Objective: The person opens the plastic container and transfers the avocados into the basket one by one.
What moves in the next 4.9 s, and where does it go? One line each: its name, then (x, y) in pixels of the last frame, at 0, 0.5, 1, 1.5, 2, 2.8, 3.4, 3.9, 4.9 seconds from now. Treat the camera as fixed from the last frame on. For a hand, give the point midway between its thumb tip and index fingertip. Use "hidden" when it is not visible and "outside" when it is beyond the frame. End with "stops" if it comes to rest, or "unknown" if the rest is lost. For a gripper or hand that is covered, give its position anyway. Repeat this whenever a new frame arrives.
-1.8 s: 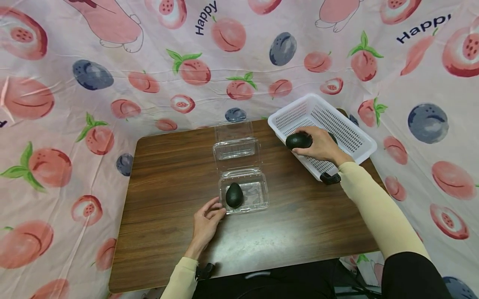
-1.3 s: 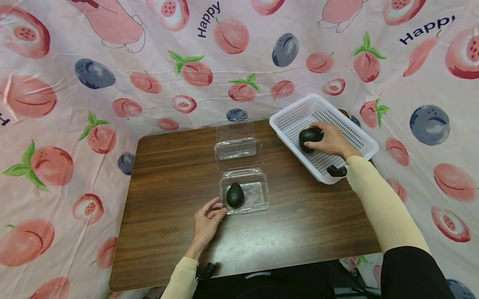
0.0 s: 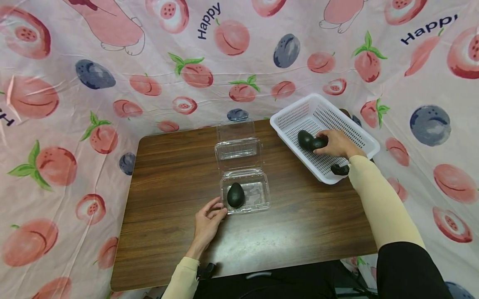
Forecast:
dark green avocado: (317, 143) (314, 145) (310, 148) stops
right hand: (306, 145) (302, 146) (299, 148) (299, 148) (302, 142) (301, 135) (295, 139) (281, 147) (257, 167)

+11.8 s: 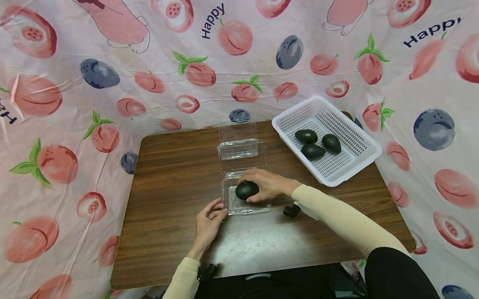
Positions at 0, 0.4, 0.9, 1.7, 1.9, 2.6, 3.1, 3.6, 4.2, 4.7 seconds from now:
dark green avocado: (247, 190) (250, 186) (254, 180) (263, 170) (266, 169) (282, 160) (292, 153) (300, 146) (307, 139) (313, 136)
right hand: (234, 192) (237, 188) (241, 182) (250, 172) (253, 171) (268, 162) (278, 155) (286, 147) (293, 141) (300, 137)

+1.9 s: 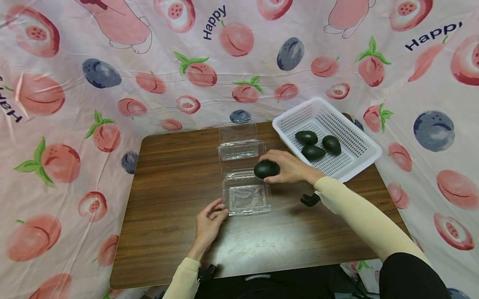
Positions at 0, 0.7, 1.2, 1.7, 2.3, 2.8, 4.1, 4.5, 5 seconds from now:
dark green avocado: (266, 169) (282, 161) (292, 154) (300, 147) (307, 140) (313, 137) (318, 136) stops
right hand: (253, 171) (268, 162) (278, 156) (286, 148) (293, 141) (300, 138) (306, 137) stops

